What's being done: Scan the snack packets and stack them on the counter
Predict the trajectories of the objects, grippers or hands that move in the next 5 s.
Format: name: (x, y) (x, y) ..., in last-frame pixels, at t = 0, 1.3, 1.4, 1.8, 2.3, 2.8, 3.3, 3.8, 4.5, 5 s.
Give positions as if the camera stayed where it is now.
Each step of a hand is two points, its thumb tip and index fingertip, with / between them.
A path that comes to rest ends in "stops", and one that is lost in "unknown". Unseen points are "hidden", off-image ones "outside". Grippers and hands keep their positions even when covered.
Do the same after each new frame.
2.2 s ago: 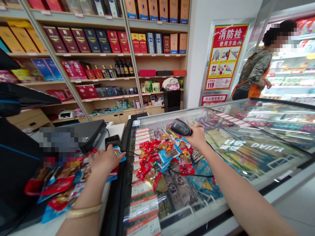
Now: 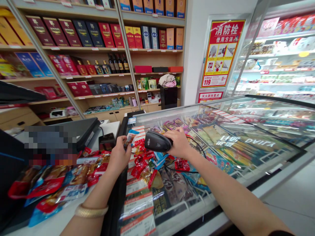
black barcode scanner: (158, 142) (177, 126) (176, 126) (175, 126) (166, 134) (155, 151) (167, 131) (179, 120) (175, 124) (172, 126)
blue-edged snack packet: (130, 137) (157, 146) (157, 146) (157, 146) (157, 146) (157, 146) (157, 146) hidden hidden hidden
clear and white snack packet: hidden hidden hidden (92, 155) (110, 160) (119, 165) (130, 161) (141, 160) (155, 159) (155, 159)
red-ended snack packet: hidden hidden hidden hidden hidden hidden hidden (130, 152) (130, 153) (124, 140)
left hand: (129, 144)/(127, 139) (96, 159)/(95, 153) (91, 163)/(94, 155) (86, 142)/(81, 143) (108, 141)/(114, 137) (126, 143)/(131, 142) (132, 138)/(134, 140) (163, 143)/(160, 137) (132, 157)/(122, 152) (124, 139)/(127, 138)
right hand: (163, 148)/(160, 141) (178, 132)/(179, 128) (177, 132)/(178, 129) (176, 133)/(177, 129) (169, 141)/(168, 137) (162, 156)/(158, 150) (168, 140)/(169, 135) (178, 127)/(180, 125) (176, 131)/(177, 127) (174, 134)/(174, 129)

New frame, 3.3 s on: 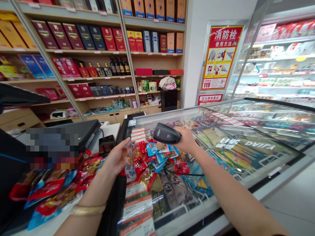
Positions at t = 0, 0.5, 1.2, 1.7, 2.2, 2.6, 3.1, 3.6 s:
black barcode scanner: (167, 134) (180, 123) (175, 127) (172, 129) (165, 140) (161, 145) (164, 139) (174, 131)
clear and white snack packet: (130, 163) (141, 162) (155, 161) stops
red-ended snack packet: hidden (130, 154) (130, 155) (125, 142) (131, 143) (132, 143) (131, 145) (156, 153)
left hand: (133, 140)/(135, 142) (163, 145)/(160, 139) (132, 159)/(123, 154) (125, 141)/(128, 140) (136, 147)/(130, 144) (134, 145)/(128, 144) (133, 149)/(130, 146) (162, 156)/(152, 146)
right hand: (168, 142)/(169, 138) (178, 130)/(180, 128) (176, 134)/(177, 130) (174, 136)/(174, 132) (169, 144)/(167, 138) (168, 148)/(164, 142) (170, 143)/(167, 138) (177, 137)/(176, 132)

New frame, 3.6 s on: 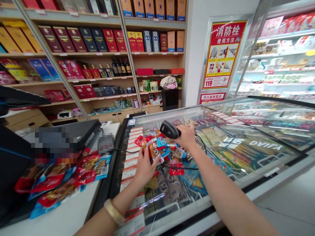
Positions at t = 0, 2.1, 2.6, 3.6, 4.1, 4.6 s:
red-ended snack packet: hidden hidden (124, 137) (146, 142) hidden hidden

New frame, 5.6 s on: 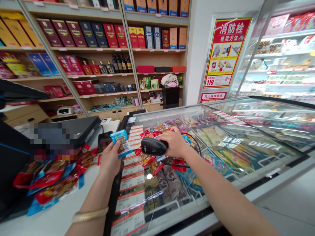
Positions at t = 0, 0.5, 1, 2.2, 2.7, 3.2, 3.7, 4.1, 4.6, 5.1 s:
black barcode scanner: (155, 146) (155, 144) (170, 131) (169, 130) (160, 139) (157, 143) (168, 131) (171, 129) (169, 131) (168, 131)
blue-edged snack packet: (122, 143) (122, 143) (144, 143) (140, 145) stops
red-ended snack packet: hidden hidden hidden hidden (126, 140) (128, 142) (149, 143) hidden hidden hidden
red-ended snack packet: (27, 174) (27, 174) (27, 174) (27, 174) (27, 174) (27, 174) (27, 174) (27, 174) (29, 172) (43, 154)
left hand: (121, 141)/(122, 140) (124, 140)/(126, 139) (152, 148)/(150, 142) unknown
right hand: (161, 150)/(158, 145) (162, 147)/(159, 142) (173, 136)/(172, 132) (172, 135)/(171, 131) (164, 143)/(162, 137) (163, 145)/(160, 141) (172, 136)/(170, 131) (175, 135)/(174, 130) (174, 136)/(172, 131) (172, 136)/(170, 131)

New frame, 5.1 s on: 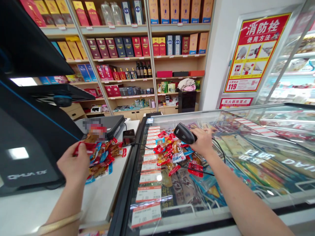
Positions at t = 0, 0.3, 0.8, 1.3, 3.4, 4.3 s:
black barcode scanner: (185, 134) (183, 135) (177, 142) (176, 142) (189, 131) (179, 139)
red-ended snack packet: (91, 140) (131, 131) (147, 135) (147, 136) hidden hidden
blue-edged snack packet: hidden hidden hidden hidden (95, 141) (144, 140)
left hand: (83, 146)/(83, 144) (130, 132)/(125, 130) (145, 136)/(141, 135) (145, 137)/(140, 135) (91, 144)/(91, 141) (140, 140)/(140, 139)
right hand: (189, 138)/(188, 134) (187, 139)/(186, 135) (182, 145)/(179, 140) (182, 146)/(179, 141) (192, 137)/(191, 133) (181, 143)/(181, 138)

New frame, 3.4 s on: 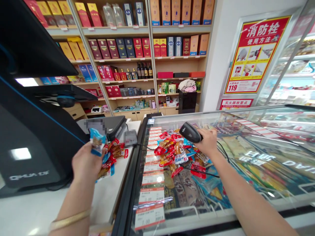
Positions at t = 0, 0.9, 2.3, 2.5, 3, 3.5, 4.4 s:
black barcode scanner: (190, 132) (181, 140) (182, 137) (186, 135) (186, 135) (185, 135) (174, 145)
blue-edged snack packet: (97, 142) (145, 141) (158, 136) (165, 143) (159, 142) (159, 142) hidden
blue-edged snack packet: hidden (92, 157) (92, 157) (92, 157) (97, 151) (117, 144) (151, 132)
left hand: (93, 145)/(93, 142) (142, 141)/(142, 140) (155, 141)/(156, 136) (168, 151)/(170, 142) (97, 153)/(91, 152) unknown
right hand: (193, 138)/(193, 134) (184, 144)/(183, 139) (184, 143)/(184, 137) (189, 141)/(189, 135) (189, 140)/(189, 135) (189, 141)/(188, 135) (179, 150)/(177, 144)

